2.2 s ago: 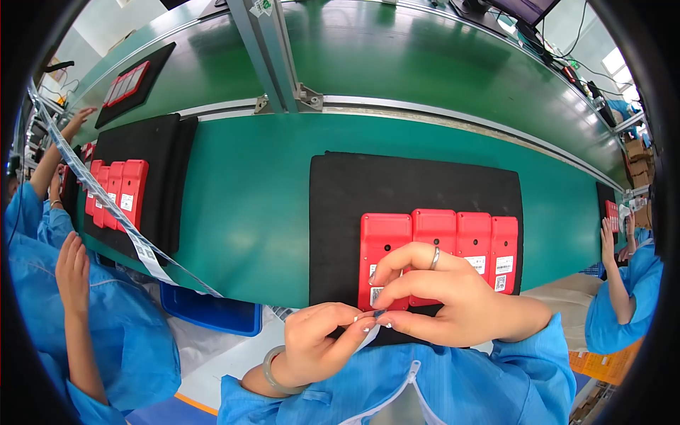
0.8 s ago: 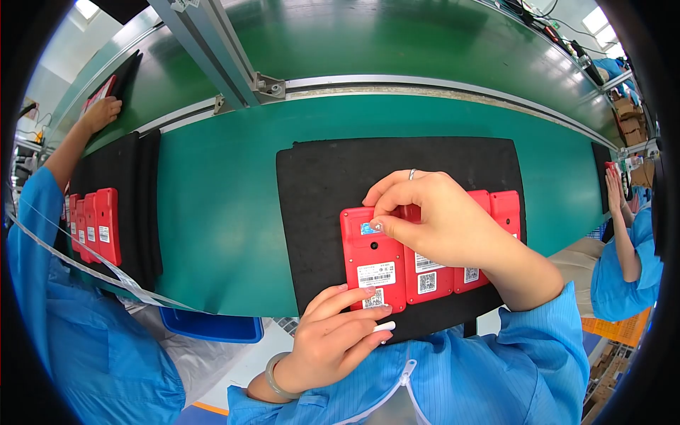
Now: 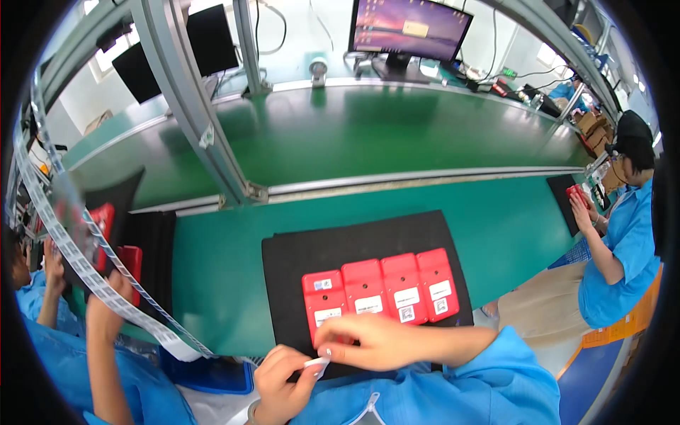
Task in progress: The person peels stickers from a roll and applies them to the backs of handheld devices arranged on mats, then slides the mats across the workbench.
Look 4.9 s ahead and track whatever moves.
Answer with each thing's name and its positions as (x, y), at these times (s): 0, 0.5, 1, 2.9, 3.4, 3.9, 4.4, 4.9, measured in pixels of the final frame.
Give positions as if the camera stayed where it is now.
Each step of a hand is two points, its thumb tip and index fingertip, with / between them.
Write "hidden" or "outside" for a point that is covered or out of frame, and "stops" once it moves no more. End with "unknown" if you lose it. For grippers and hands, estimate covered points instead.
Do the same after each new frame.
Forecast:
white sticker backing strip: (317, 364) (355, 373) (373, 362) (356, 362) (354, 382) (353, 401) (351, 419) (395, 417)
small red hand tool: hidden hidden hidden hidden outside (408, 78) (463, 371) (444, 405)
holographic sticker: hidden hidden (380, 357) (363, 267) stops
left hand: (321, 364)/(312, 364) (354, 374)/(351, 363) (372, 366)/(367, 354) (357, 353)/(358, 346) unknown
right hand: (324, 360)/(319, 349) (370, 376)/(364, 365) (382, 364)/(378, 350) (418, 123)/(415, 109) unknown

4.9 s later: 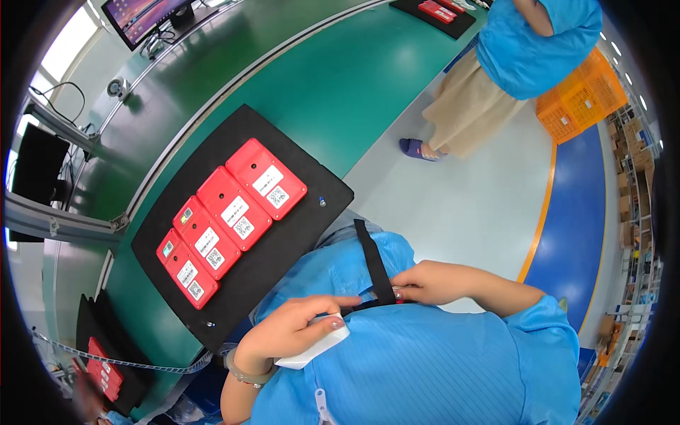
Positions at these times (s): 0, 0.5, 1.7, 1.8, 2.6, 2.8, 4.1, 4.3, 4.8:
white sticker backing strip: (317, 347) (308, 349) (254, 347) (247, 337) (223, 308) (223, 297) (247, 255) stops
small red hand tool: (399, 294) (382, 283) hidden hidden hidden hidden hidden hidden hidden
holographic sticker: hidden hidden hidden hidden hidden (229, 284) (222, 191) (221, 191) (213, 190)
left hand: (340, 318)/(341, 320) (320, 326)/(321, 331) (245, 326)/(251, 334) (237, 319)/(239, 324) (230, 317)/(214, 302) (236, 306)/(212, 287) (250, 256)/(239, 253) stops
right hand: (398, 295)/(396, 295) (381, 293)/(385, 280) (398, 279)/(401, 274) (382, 278)/(375, 269) (232, 310)/(204, 299) (227, 286)/(209, 278) (218, 182)/(218, 181) (218, 180)/(217, 180) (214, 174)/(213, 162)

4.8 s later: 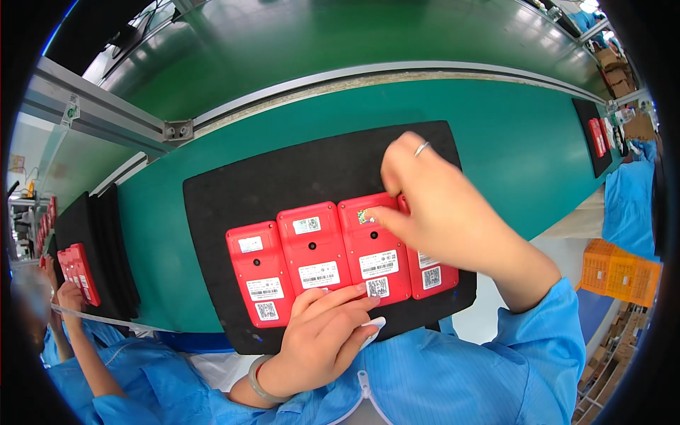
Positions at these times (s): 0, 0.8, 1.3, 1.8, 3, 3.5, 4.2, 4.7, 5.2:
white sticker backing strip: (374, 327) (344, 351) (376, 332) (374, 329) (256, 381) (487, 310) (285, 387) (257, 351) (250, 332)
black mat with four red devices: (327, 235) (327, 235) (327, 235) (327, 235) (346, 228) (521, 155) (527, 162) stops
holographic sticker: (367, 217) (554, 143) stops
holographic sticker: hidden (361, 313) (415, 196) (405, 210) (567, 145) stops
holographic sticker: hidden hidden hidden hidden hidden hidden (292, 367) (243, 336) (238, 239)
left hand: (372, 328)/(364, 323) (344, 349)/(339, 337) (372, 337)/(369, 329) (369, 331)/(370, 324) (234, 367)/(242, 366) (500, 283)/(500, 277) (286, 384)/(270, 370) (251, 342)/(249, 337) (251, 321)/(249, 308)
right hand: (385, 203)/(400, 192) (364, 353)/(353, 339) (453, 214)/(450, 210) (438, 206)/(438, 207) (481, 217)/(481, 194) (584, 163)/(585, 154) (294, 382)/(282, 370) (242, 336)/(234, 325) (238, 234)/(242, 233)

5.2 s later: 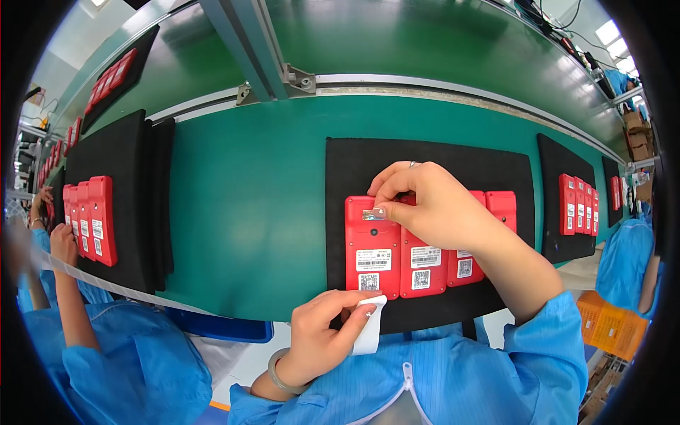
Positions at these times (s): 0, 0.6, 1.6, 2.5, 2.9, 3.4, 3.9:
white sticker backing strip: (369, 321) (371, 320) (403, 310) (404, 308) (427, 323) (419, 364) (410, 370)
black mat with four red devices: (104, 207) (104, 207) (104, 207) (104, 207) (104, 207) (179, 197) (391, 246)
holographic sticker: hidden hidden (449, 246) (433, 212) (440, 213) hidden hidden
left hand: (369, 308)/(375, 292) (369, 308)/(370, 296) (401, 305)/(399, 294) (406, 302)/(405, 292) (425, 324)/(424, 312) (414, 370)/(415, 364) (395, 376)/(403, 370)
right hand: (382, 208)/(380, 209) (394, 191)/(400, 174) (450, 258)/(452, 249) (438, 208)/(437, 209) (468, 212)/(481, 202) (285, 195)/(286, 190) (539, 274)/(534, 210)

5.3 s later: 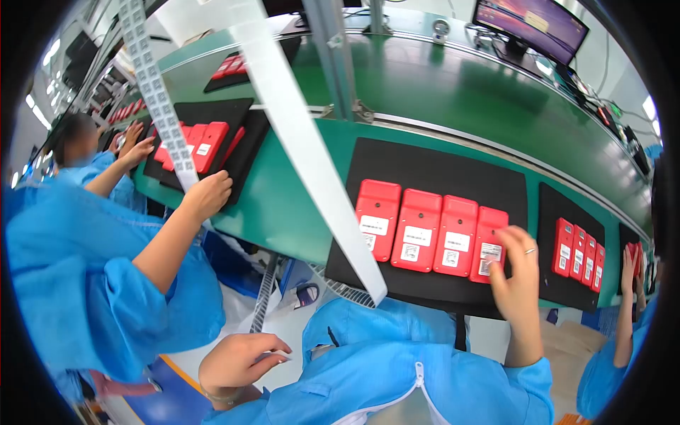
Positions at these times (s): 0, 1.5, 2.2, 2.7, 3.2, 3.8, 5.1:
white sticker backing strip: (276, 355) (357, 312) (391, 273) (370, 263) (368, 257) (367, 256) (405, 265)
holographic sticker: hidden hidden (403, 267) (388, 232) (379, 192) stops
left hand: (276, 351)/(275, 346) (351, 320)/(353, 305) (394, 277)/(395, 257) (373, 258)/(369, 252) (364, 257)/(363, 248) (363, 255)/(361, 247) (400, 262)/(404, 252)
right hand: (486, 266)/(499, 236) (363, 318)/(361, 298) (404, 276)/(401, 260) (394, 227)/(395, 218) (388, 186)/(389, 187) (388, 190)/(392, 187) (422, 259)/(422, 245)

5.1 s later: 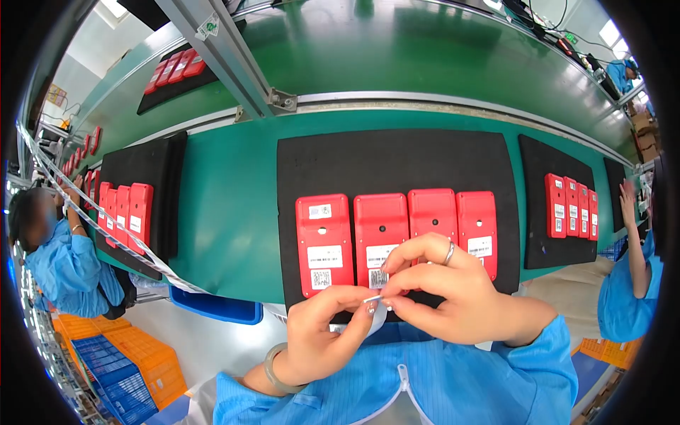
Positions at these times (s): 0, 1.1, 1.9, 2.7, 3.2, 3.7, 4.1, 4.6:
white sticker backing strip: (374, 309) (384, 292) (394, 312) (407, 293) (405, 294) (406, 311) (423, 310) (418, 299)
holographic sticker: (376, 297) (379, 212) stops
holographic sticker: hidden hidden (406, 304) (434, 205) stops
holographic sticker: hidden hidden hidden hidden hidden hidden (434, 303) (484, 207)
left hand: (367, 306)/(369, 294) (375, 297)/(378, 287) (398, 317)/(395, 298) (407, 296)/(403, 291) (404, 297)/(401, 292) (400, 311)/(404, 298) (421, 315)/(421, 297) (416, 298)/(411, 291)
right hand: (394, 307)/(389, 293) (393, 205)/(395, 201) (416, 312)/(411, 297) (443, 200)/(444, 202) (442, 203)/(443, 201) (433, 286)/(431, 280) (439, 311)/(439, 297) (492, 207)/(493, 203)

